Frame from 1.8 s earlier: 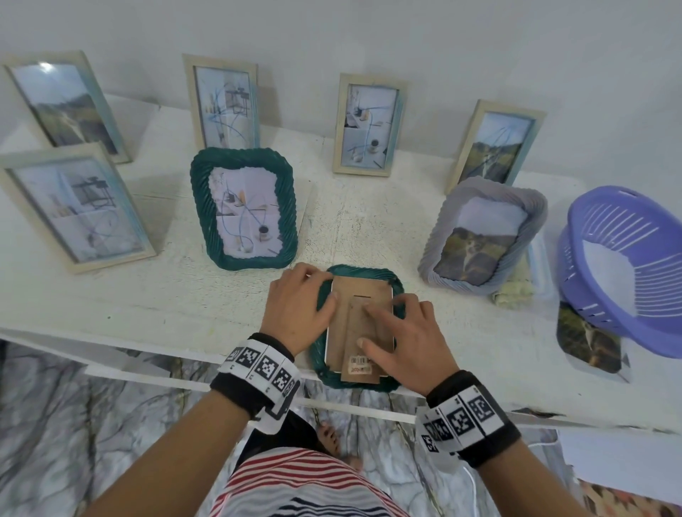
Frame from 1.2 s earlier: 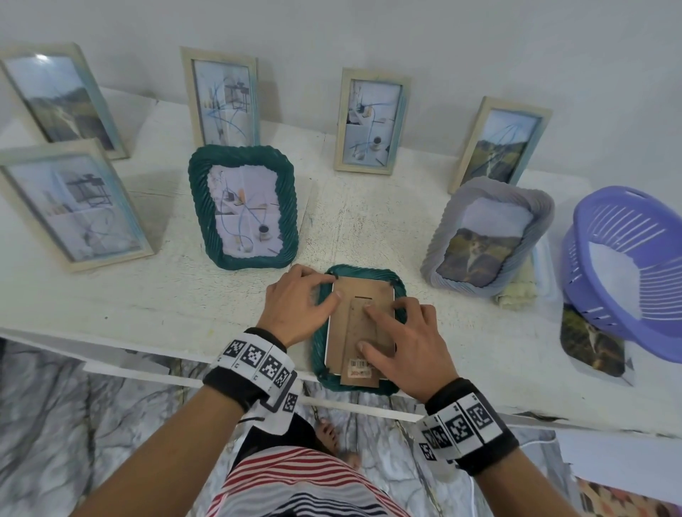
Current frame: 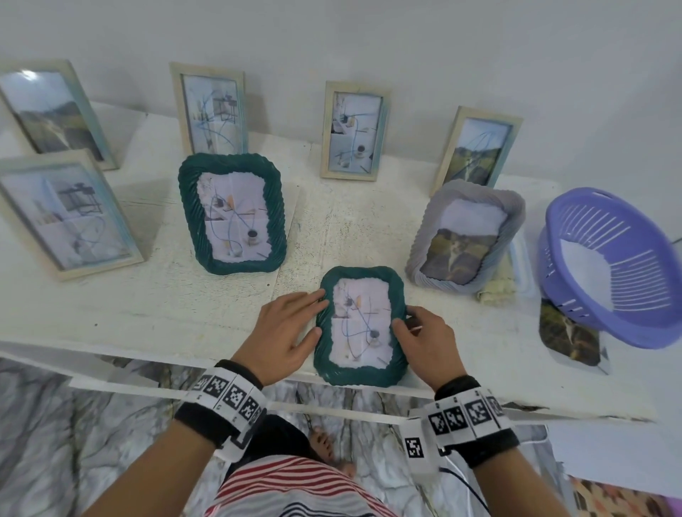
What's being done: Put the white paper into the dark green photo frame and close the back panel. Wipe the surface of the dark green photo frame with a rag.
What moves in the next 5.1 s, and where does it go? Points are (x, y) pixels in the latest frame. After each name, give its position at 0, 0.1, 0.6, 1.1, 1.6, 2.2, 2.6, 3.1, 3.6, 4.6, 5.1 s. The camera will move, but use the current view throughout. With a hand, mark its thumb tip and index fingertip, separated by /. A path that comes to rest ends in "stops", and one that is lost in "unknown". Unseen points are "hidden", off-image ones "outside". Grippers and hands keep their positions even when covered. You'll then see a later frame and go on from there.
pale green rag: (499, 282) (499, 282) (508, 277) (517, 272) (383, 307) (351, 321) (349, 322) (348, 293) (357, 339) (369, 341) (355, 346)
left hand: (321, 328)/(328, 302) (321, 332)/(329, 303) (340, 371)/(330, 297) (341, 374)/(331, 296) (343, 385)/(330, 298) stops
right hand: (395, 321)/(396, 322) (394, 323)/(401, 324) (496, 279)/(502, 261) (519, 295)/(522, 282) (393, 334)/(385, 296) (366, 327)/(358, 319) (367, 328)/(352, 323) (370, 294)/(354, 289) (373, 348)/(355, 339) (384, 344)/(371, 345) (368, 344)/(349, 340)

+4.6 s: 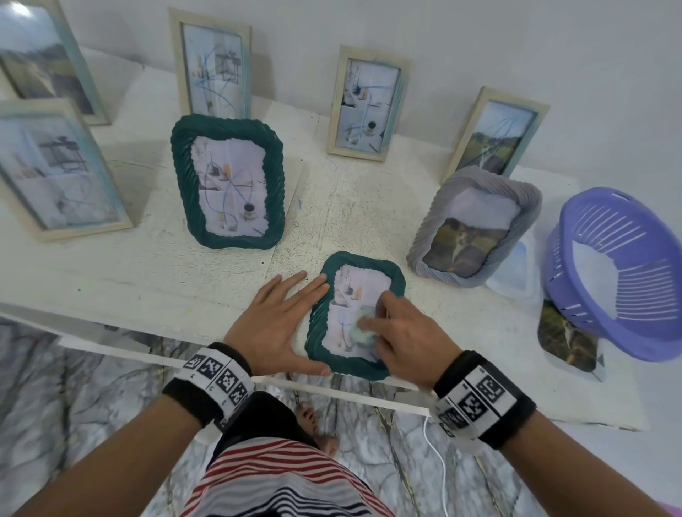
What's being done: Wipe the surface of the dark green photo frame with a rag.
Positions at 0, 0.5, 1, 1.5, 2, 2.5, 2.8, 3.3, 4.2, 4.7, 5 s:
dark green photo frame: (355, 314) (356, 315) (354, 315) (356, 315) (355, 316) (357, 316) (357, 316) (357, 316) (359, 313) (345, 281) (339, 281)
pale green rag: (363, 330) (349, 334) (360, 314) (366, 340) (361, 340) (507, 330) (520, 290) (512, 268) stops
left hand: (332, 371)/(327, 282) (332, 371)/(327, 280) (331, 371)/(326, 282) (331, 370)/(327, 282) (332, 373)/(327, 282) (333, 372)/(327, 281) (335, 371)/(328, 278) (336, 371)/(329, 279) (364, 306)/(334, 278) (360, 257)/(359, 242) (363, 277)/(331, 220)
right hand: (378, 334)/(365, 334) (362, 332)/(342, 326) (378, 320)/(359, 311) (390, 356)/(368, 348) (384, 351)/(360, 347) (506, 314)/(493, 297) (544, 291)/(536, 271) (523, 286)/(520, 275) (390, 295)/(379, 289) (352, 289)/(355, 257) (384, 274)/(384, 266)

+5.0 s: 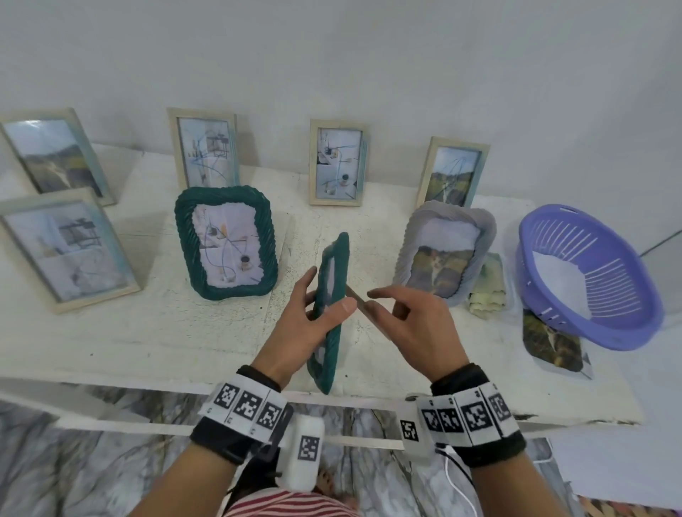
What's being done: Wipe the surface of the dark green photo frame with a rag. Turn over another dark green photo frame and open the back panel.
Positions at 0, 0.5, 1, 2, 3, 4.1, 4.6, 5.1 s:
dark green photo frame: (330, 311) (343, 269) (342, 245) stops
dark green photo frame: (226, 242) (226, 242) (226, 242) (227, 242) (308, 327) (392, 367) stops
pale still-life photo print: (227, 245) (227, 245) (227, 245) (227, 244) (295, 320) hidden hidden hidden
left hand: (349, 302)/(318, 260) (332, 274)/(299, 239) (317, 255)/(305, 228) (211, 238)/(181, 210) (308, 328)/(292, 264) (356, 349)/(353, 349) (393, 357)/(355, 316) (390, 355)/(367, 316)
right hand: (369, 300)/(368, 293) (389, 221)/(354, 246) (383, 205)/(361, 221) (266, 229)/(278, 209) (355, 307)/(331, 297) (437, 357)/(438, 345) (427, 340)/(419, 327) (408, 365)/(407, 339)

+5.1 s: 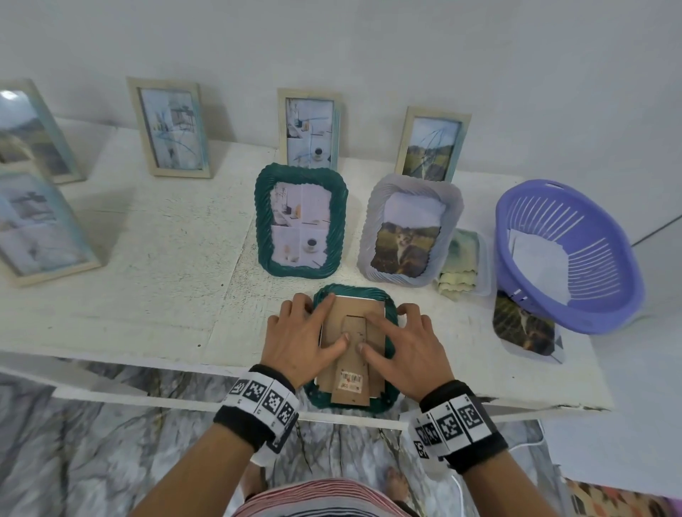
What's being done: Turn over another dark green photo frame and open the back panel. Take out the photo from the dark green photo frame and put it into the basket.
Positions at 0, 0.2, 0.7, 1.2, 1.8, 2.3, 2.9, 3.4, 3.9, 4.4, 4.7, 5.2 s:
brown cardboard back panel: (353, 350) (351, 349) (351, 347) (352, 346) (352, 347) (352, 340) (375, 332) (435, 345) (406, 318) stops
pale still-life photo print: hidden hidden hidden hidden hidden hidden (342, 352) (342, 352) (349, 347) (350, 347) (353, 333) (412, 319)
left hand: (346, 334)/(329, 294) (347, 334)/(328, 297) (345, 348)/(321, 293) (347, 349)/(321, 294) (327, 387)/(315, 309) (315, 375)/(321, 328) (315, 373)/(319, 330) (315, 374)/(320, 330) (316, 374)/(320, 330) (320, 378)/(314, 320) (323, 378)/(312, 317) (325, 377)/(312, 319)
right hand: (361, 345)/(367, 319) (360, 346)/(368, 319) (388, 368)/(371, 358) (405, 384)/(401, 398) (384, 380)/(368, 366) (323, 369)/(366, 356) (370, 351)/(393, 340) (423, 367)/(453, 354) (347, 395)/(352, 368) (351, 389)/(353, 372) (362, 378)/(352, 362) (440, 348)/(437, 348)

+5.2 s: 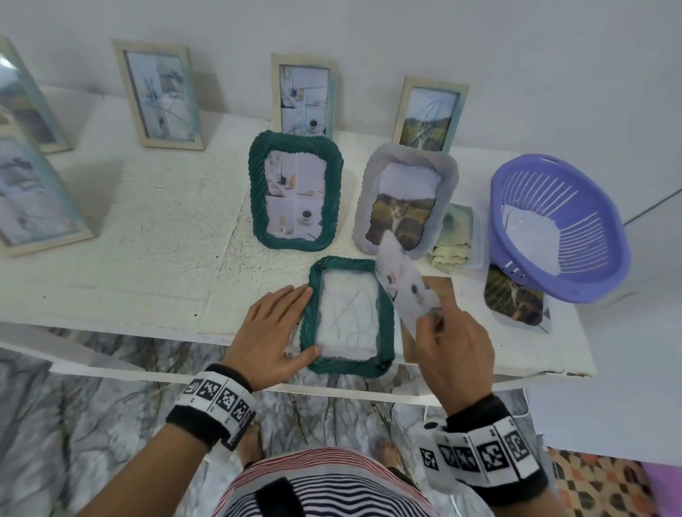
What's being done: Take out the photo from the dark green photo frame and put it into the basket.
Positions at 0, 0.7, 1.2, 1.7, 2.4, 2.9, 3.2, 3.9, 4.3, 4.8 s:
pale still-life photo print: (405, 284) (461, 281) (489, 289) (523, 294) (516, 306) stops
white paper sheet: (532, 238) (532, 238) (532, 238) (532, 238) (532, 238) (532, 238) (531, 250) (546, 230) (599, 211) (366, 280)
purple plastic basket: (559, 227) (559, 227) (566, 227) (588, 224) (580, 234) (564, 236) stops
left hand: (321, 345)/(307, 290) (426, 307)/(424, 272) (446, 301)/(446, 267) (491, 293)/(481, 267) (488, 261)/(479, 260) (513, 252)/(511, 250) (513, 255)/(506, 254) (511, 252)/(501, 250) (523, 208)/(519, 191) (327, 277)/(330, 270)
right hand: (432, 315)/(430, 315) (486, 321)/(488, 311) (571, 301)/(567, 285) (608, 281)/(603, 262) (606, 273)/(591, 259) (537, 214)/(538, 202) (553, 232)/(545, 217) (556, 185)/(543, 180) (603, 170)/(583, 158) (407, 288)/(404, 284)

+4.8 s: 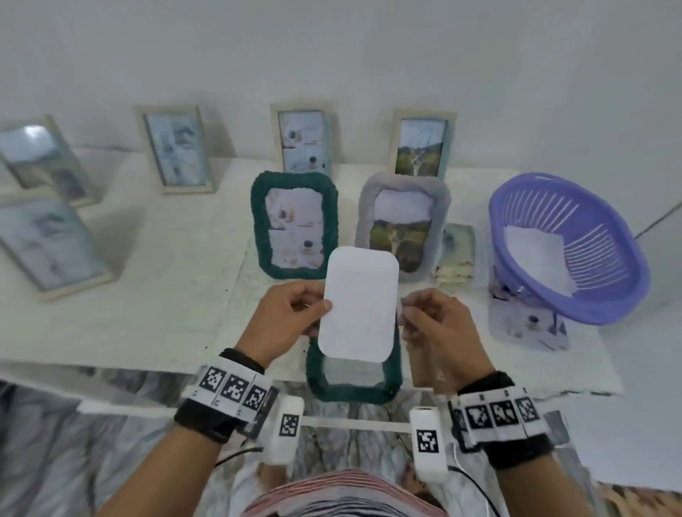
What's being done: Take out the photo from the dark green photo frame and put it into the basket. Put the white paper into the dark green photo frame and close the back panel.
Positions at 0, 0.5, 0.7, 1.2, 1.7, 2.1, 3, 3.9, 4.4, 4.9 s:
dark green photo frame: (354, 360) (354, 360) (354, 360) (354, 360) (354, 360) (354, 360) (351, 341) stops
brown cardboard back panel: (424, 362) (424, 362) (424, 362) (424, 362) (424, 362) (424, 362) (387, 333) (329, 333) stops
white paper sheet: (359, 304) (338, 331) (341, 339) (341, 347) (343, 343) (341, 343) (311, 334) (311, 334) hidden hidden
left hand: (326, 303)/(330, 296) (325, 328)/(323, 319) (328, 333)/(326, 323) (326, 335)/(324, 323) (327, 335)/(324, 314) (326, 332)/(323, 313) (321, 345)/(323, 312) stops
right hand: (406, 310)/(403, 306) (387, 328)/(388, 321) (386, 333)/(386, 325) (383, 340)/(382, 329) (382, 341)/(381, 325) (381, 339)/(382, 323) (393, 338)/(428, 337) (336, 341)/(374, 322) (331, 344)/(368, 323) (332, 345)/(368, 327)

